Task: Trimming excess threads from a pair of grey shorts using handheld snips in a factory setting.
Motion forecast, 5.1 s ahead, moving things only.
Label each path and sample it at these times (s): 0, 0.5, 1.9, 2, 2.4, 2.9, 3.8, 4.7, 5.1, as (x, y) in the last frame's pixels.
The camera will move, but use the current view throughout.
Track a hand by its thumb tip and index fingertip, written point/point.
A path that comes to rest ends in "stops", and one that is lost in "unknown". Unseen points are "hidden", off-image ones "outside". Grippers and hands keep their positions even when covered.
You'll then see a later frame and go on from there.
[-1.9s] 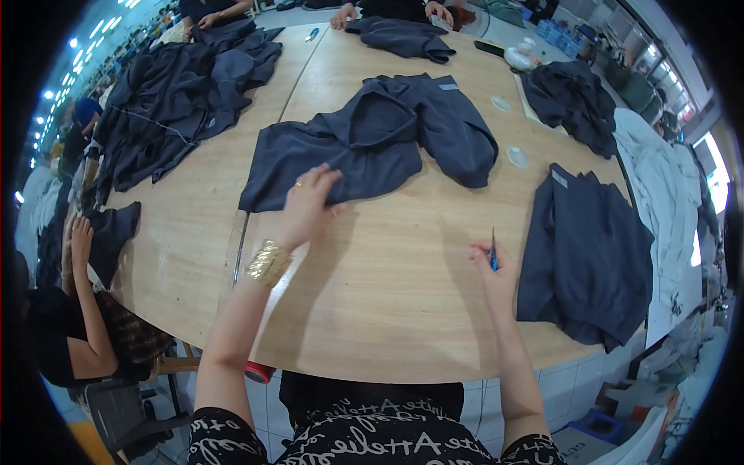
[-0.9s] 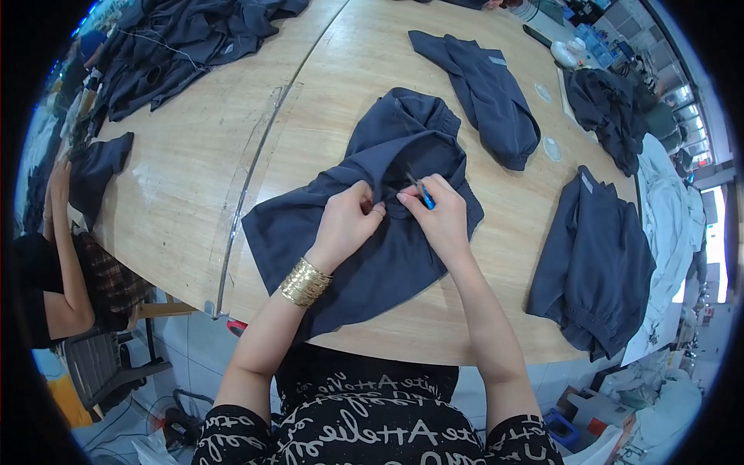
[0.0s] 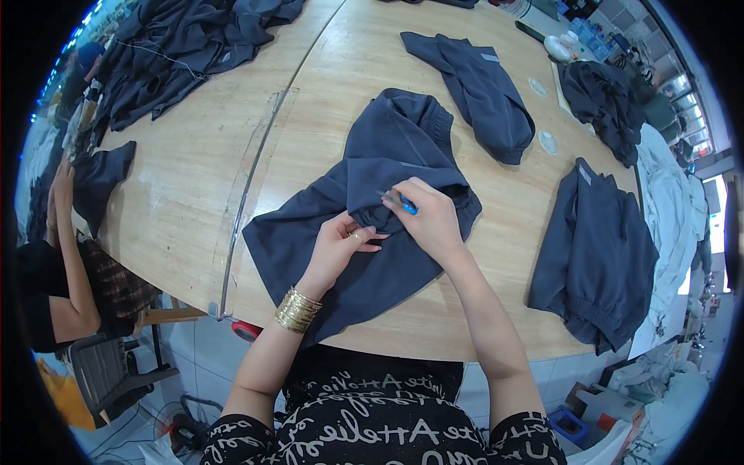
dark grey shorts: (372, 215) (374, 214) (378, 222) (385, 221) (400, 226) (400, 236) (407, 248) (407, 220) (417, 210)
blue-handled thread snips: (401, 202) (411, 212) (411, 193) (409, 194) (514, 263) (512, 198) (468, 249) (444, 239) (463, 277)
left hand: (371, 227)/(378, 216) (369, 225)/(377, 215) (376, 188)/(381, 189) (380, 192)/(385, 191) (375, 185)/(377, 175) (374, 168)/(389, 177) (413, 263)/(422, 212) (349, 201)/(370, 194) (423, 219)/(432, 207)
right hand: (391, 203)/(396, 192) (399, 210)/(400, 197) (392, 193)/(399, 176) (396, 193)/(403, 183) (490, 264)/(495, 256) (487, 194)/(482, 200) (434, 254)/(439, 242) (412, 234)/(420, 210) (438, 266)/(451, 250)

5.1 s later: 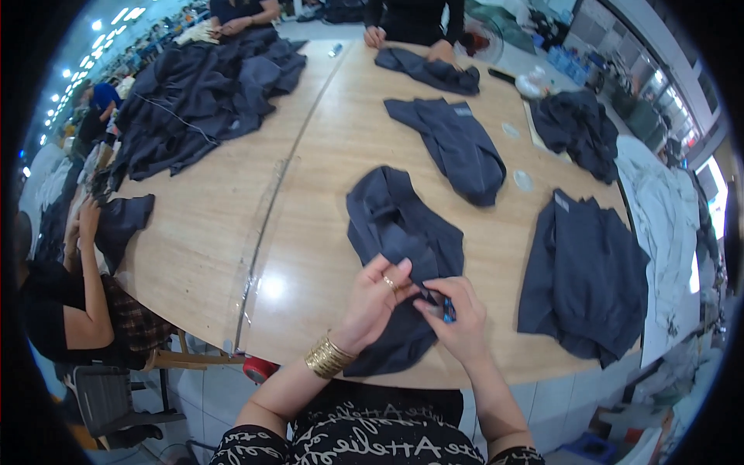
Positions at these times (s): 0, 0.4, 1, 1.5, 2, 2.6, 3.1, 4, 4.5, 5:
dark grey shorts: (401, 256) (409, 261) (410, 264) stops
blue-handled thread snips: (445, 308) (473, 328) (469, 304) (460, 303) stops
left hand: (406, 262)/(413, 252) (419, 277)/(420, 252) (424, 288)/(412, 249) stops
right hand: (424, 302)/(431, 286) (455, 310)/(460, 306) (446, 313)/(467, 290) (445, 308)/(459, 297) (443, 306)/(460, 293) (444, 309)/(462, 295) stops

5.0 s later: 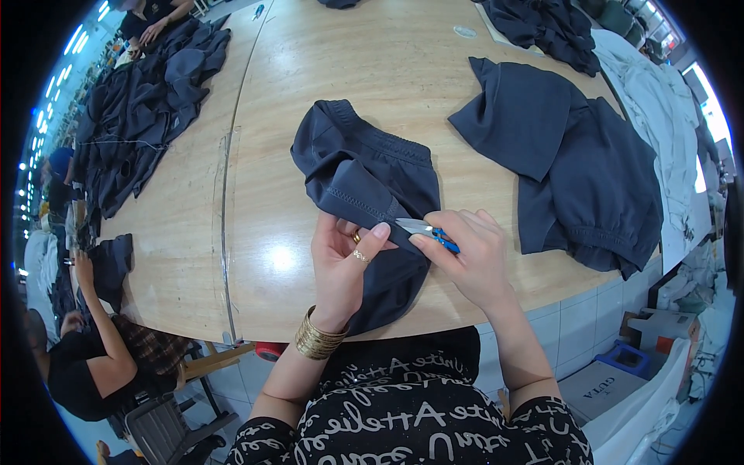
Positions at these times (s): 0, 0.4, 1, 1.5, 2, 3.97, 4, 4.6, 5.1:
dark grey shorts: (371, 203) (370, 203) (370, 203) (370, 202) (369, 203) (355, 197) stops
blue-handled thread snips: (429, 232) (431, 233) (428, 233) (424, 233) (425, 233) (354, 171) stops
right hand: (414, 240)/(431, 228) (416, 242)/(434, 228) (412, 242)/(431, 224) (412, 243)/(428, 223) (411, 242)/(428, 223) (348, 175)/(351, 167) stops

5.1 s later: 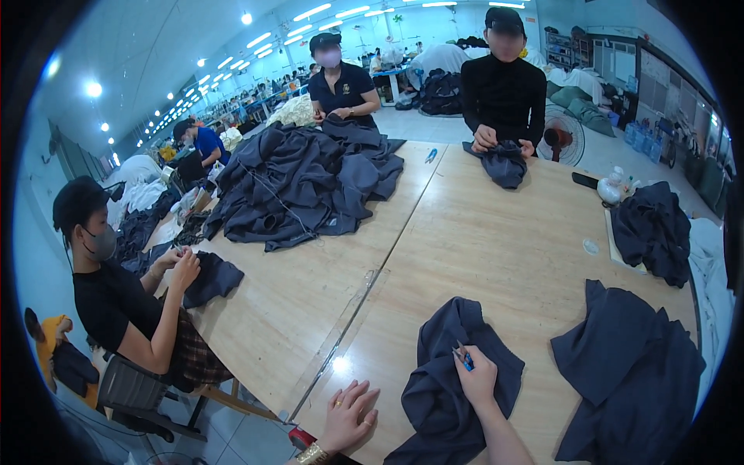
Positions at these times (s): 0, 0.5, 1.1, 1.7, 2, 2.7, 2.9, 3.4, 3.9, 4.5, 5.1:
blue-handled thread snips: (464, 357) (470, 354) (481, 346) (485, 351) (485, 349) (487, 347) (486, 345) (487, 343) (487, 344) (482, 345) (488, 344)
right hand: (456, 356)/(463, 352) (461, 354)/(467, 351) (474, 343)/(477, 346) (477, 348)/(480, 350) (476, 345)/(481, 349) stops

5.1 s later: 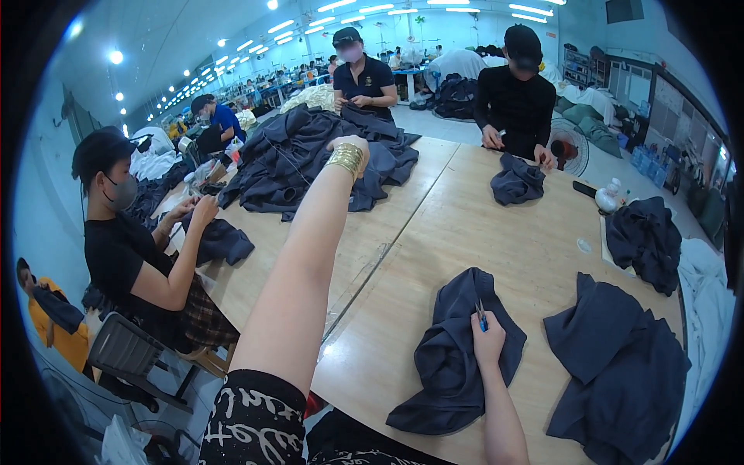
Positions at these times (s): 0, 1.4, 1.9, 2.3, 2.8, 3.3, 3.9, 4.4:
left hand: (354, 162)/(355, 141) (319, 106)/(320, 107) (319, 106)/(321, 106) (320, 106)/(323, 106) (329, 93)/(324, 107) (320, 123)/(339, 107) (312, 237)/(328, 197) (276, 241)/(290, 200)

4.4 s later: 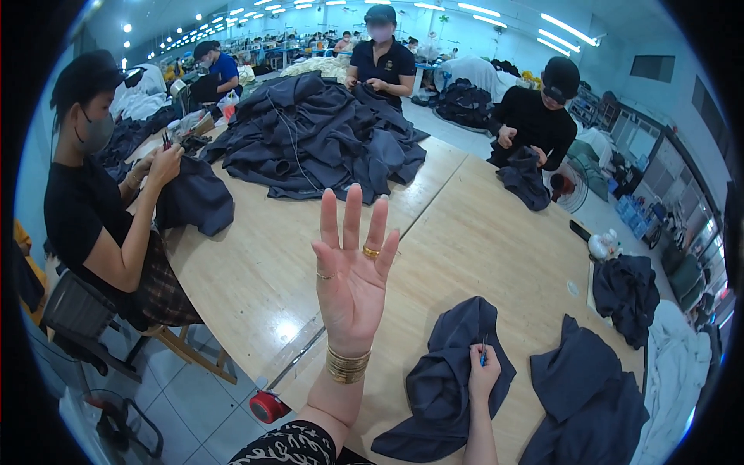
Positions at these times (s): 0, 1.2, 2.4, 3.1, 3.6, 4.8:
left hand: (301, 244)/(324, 192) (327, 245)/(328, 195) (455, 309)/(434, 254) (426, 274)/(331, 197) (425, 278)/(371, 199) outside

